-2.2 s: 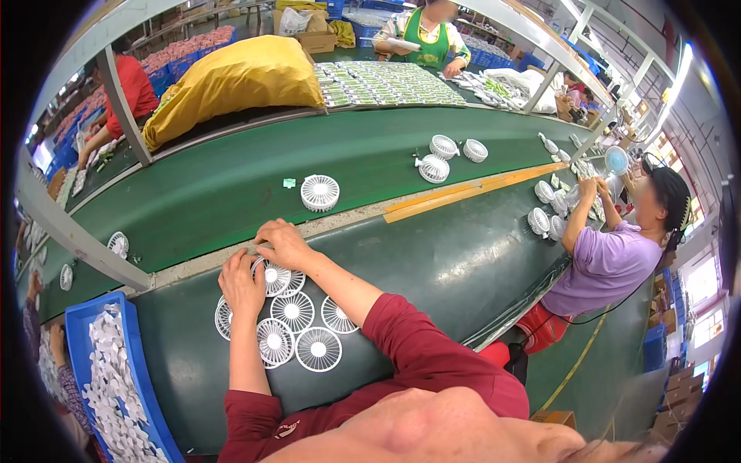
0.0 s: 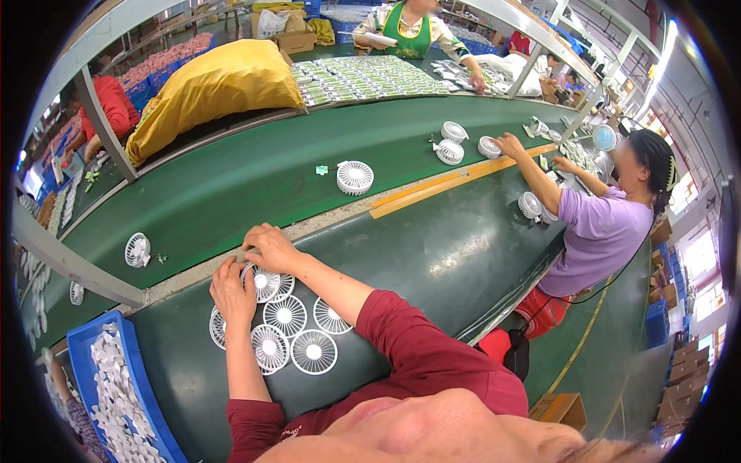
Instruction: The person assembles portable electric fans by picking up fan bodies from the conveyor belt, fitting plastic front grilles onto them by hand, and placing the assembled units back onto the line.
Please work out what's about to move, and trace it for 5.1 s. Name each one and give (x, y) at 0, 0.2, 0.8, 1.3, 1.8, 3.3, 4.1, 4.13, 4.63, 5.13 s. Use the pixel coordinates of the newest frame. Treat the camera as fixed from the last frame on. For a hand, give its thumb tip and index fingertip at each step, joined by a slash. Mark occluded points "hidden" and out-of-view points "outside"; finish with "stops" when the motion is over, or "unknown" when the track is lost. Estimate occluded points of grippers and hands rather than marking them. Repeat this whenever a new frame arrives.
white fan body: (138, 250) (138, 250) (138, 250) (138, 250) (138, 250) (191, 229) (201, 273) (200, 273) (193, 270) (289, 201)
white round fan grille: (261, 282) (261, 282) (261, 282) (260, 283) (257, 256) (263, 240) (221, 260) (222, 260) (214, 257) (292, 199)

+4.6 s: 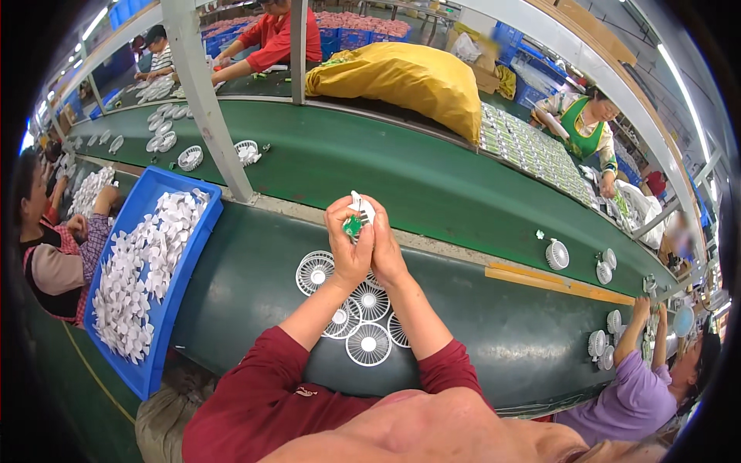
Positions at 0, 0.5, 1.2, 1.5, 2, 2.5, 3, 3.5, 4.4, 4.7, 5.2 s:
white fan body: (361, 216) (440, 216) (533, 237) stops
white fan body: (245, 153) (245, 153) (289, 174) (286, 182) (344, 207) (379, 229) (393, 224) (381, 225) (456, 207) stops
white round fan grille: (367, 218) (440, 216) (535, 236) stops
white round fan grille: (375, 278) (375, 278) (381, 276) (379, 281) (408, 219) (368, 227) (384, 223) (376, 226) (456, 205) stops
left hand: (367, 226)/(355, 214) (345, 204)/(336, 183) (281, 165)/(282, 152) (275, 168)/(274, 163) (318, 185)/(325, 185) (331, 199)/(352, 198) (332, 200)/(341, 193) (327, 198)/(337, 188) (380, 248)/(382, 237) (379, 247)/(380, 236) (318, 188)/(319, 177)
right hand: (379, 213)/(359, 200) (428, 210)/(448, 194) (368, 276)/(365, 251) (367, 274)/(371, 259) (381, 214)/(396, 214) (345, 239)/(354, 222) (347, 229)/(369, 194) (342, 235)/(356, 198) (424, 216)/(431, 206) (411, 220)/(411, 217) (346, 269)/(340, 242)

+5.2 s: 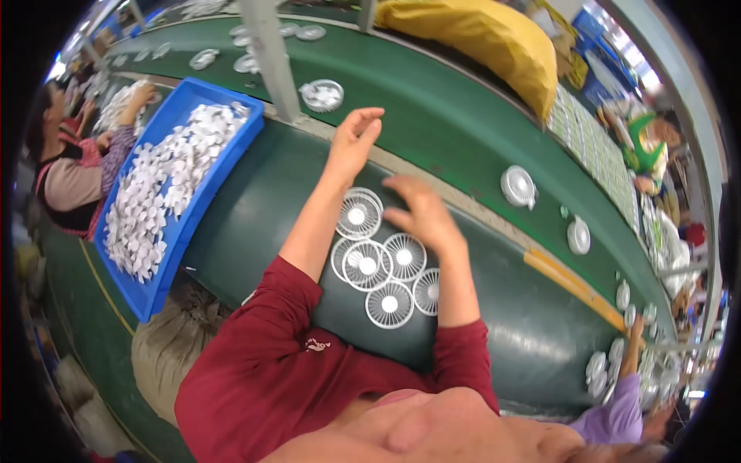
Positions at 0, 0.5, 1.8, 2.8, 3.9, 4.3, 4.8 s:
white fan body: (323, 95) (335, 99) (429, 168) (422, 162) hidden hidden (622, 276)
white round fan grille: (357, 215) (366, 214) (435, 166) (425, 163) (531, 202) stops
white round fan grille: (360, 206) (360, 206) (360, 206) (360, 206) (363, 213) (384, 191) (405, 188)
left hand: (376, 122)/(379, 112) (333, 94)/(325, 77) (404, 137)/(427, 137) (424, 160)/(422, 142) (391, 147)/(394, 143) (369, 138)/(374, 136) (366, 139)/(371, 136)
right hand: (387, 215)/(388, 185) (366, 236)/(358, 208) (437, 168)/(456, 142) (432, 168)/(436, 144) (372, 232)/(367, 205) (397, 187)/(398, 190) (391, 208)/(405, 171)

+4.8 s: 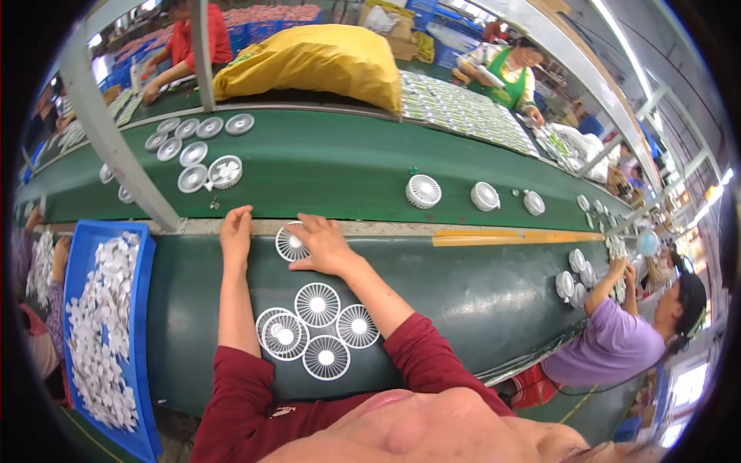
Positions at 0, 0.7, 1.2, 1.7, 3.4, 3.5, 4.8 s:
white fan body: (225, 172) (225, 172) (251, 167) (287, 180) (328, 195) (346, 189) (461, 190)
white fan body: (127, 192) (127, 192) (127, 192) (127, 192) (127, 192) (127, 192) (212, 177)
white round fan grille: (294, 242) (311, 232) (317, 228) (306, 221) (325, 196) (345, 189) (462, 189)
left hand: (244, 214)/(247, 209) (222, 193)/(214, 187) (238, 176)/(229, 181) (269, 176)/(263, 177) (314, 218)/(299, 192) (313, 219)/(299, 194) (207, 177)/(198, 167)
right hand: (292, 266)/(287, 226) (293, 251)/(296, 213) (290, 252)/(292, 213) (306, 231)/(312, 193) (332, 188)/(339, 170) (342, 188)/(354, 169) (338, 211)/(343, 194)

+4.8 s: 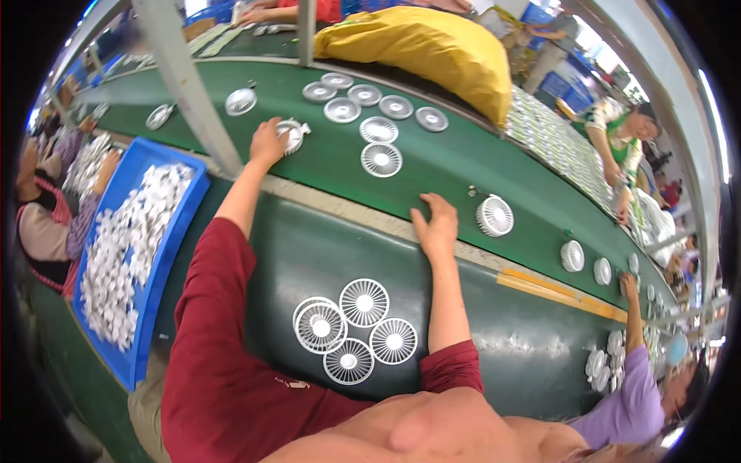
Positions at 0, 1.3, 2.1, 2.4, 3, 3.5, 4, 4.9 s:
white fan body: (288, 137) (370, 211) (367, 207) (361, 200) (577, 247) stops
white round fan grille: (381, 160) (364, 210) (370, 208) (365, 202) (578, 246) stops
white round fan grille: (379, 130) (379, 130) (379, 130) (379, 130) (379, 130) (444, 166) (352, 249) (352, 249)
white round fan grille: (432, 118) (432, 118) (432, 118) (432, 118) (432, 118) (478, 146) (384, 185) (357, 195)
white round fan grille: (396, 106) (396, 106) (396, 106) (396, 106) (396, 106) (451, 141) (383, 280) (390, 284)
white round fan grille: (342, 110) (342, 110) (342, 110) (342, 110) (342, 110) (342, 110) (342, 110) (404, 195)
left hand: (283, 133)/(275, 121) (350, 179)/(377, 185) (384, 221)/(375, 181) (365, 206)/(358, 173) (334, 185)/(335, 170) stops
right hand: (411, 212)/(421, 196) (366, 221)/(382, 181) (397, 200)/(362, 191) (380, 210)/(371, 181) (484, 177)/(507, 162) (441, 153)/(454, 146) (392, 213)/(389, 193) (411, 203)/(409, 191)

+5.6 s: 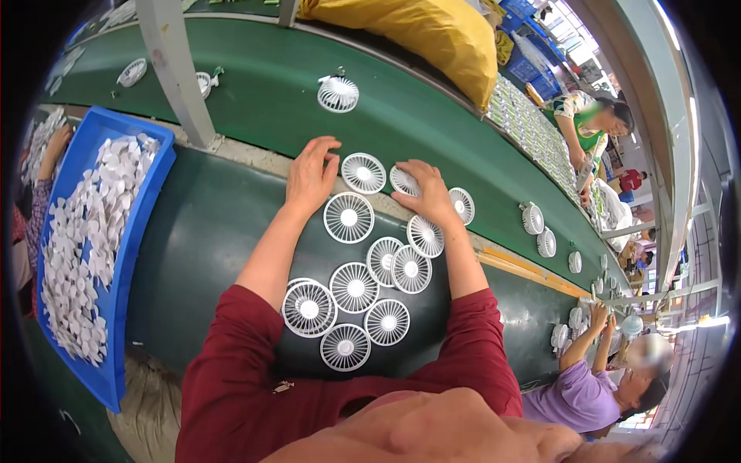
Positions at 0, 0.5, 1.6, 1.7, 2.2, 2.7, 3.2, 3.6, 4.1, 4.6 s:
white fan body: (338, 94) (338, 94) (398, 116) (411, 123) (440, 176) (472, 264) (499, 279) (506, 295) (523, 298) (493, 287)
white round fan grille: (406, 181) (406, 185) (461, 283) stops
white round fan grille: (460, 206) (460, 206) (413, 232) (418, 241) (445, 220) (413, 227) (430, 233) (430, 244) (444, 249) (423, 245)
left hand: (332, 160)/(333, 146) (328, 154)/(331, 142) (376, 116)/(360, 85) (383, 125)/(372, 93) (370, 149)/(376, 133) (349, 170)/(377, 174) (381, 212)/(377, 177) (374, 216)/(368, 187) (375, 214)/(369, 188) (360, 195)/(356, 172)
right hand: (395, 193)/(402, 162) (381, 192)/(374, 171) (381, 230)/(376, 210) (379, 241)/(371, 223) (408, 200)/(410, 179) (358, 229)/(389, 181) (403, 207)/(390, 173) (397, 219)/(384, 178) (393, 238)/(392, 180) (371, 238)/(388, 176)

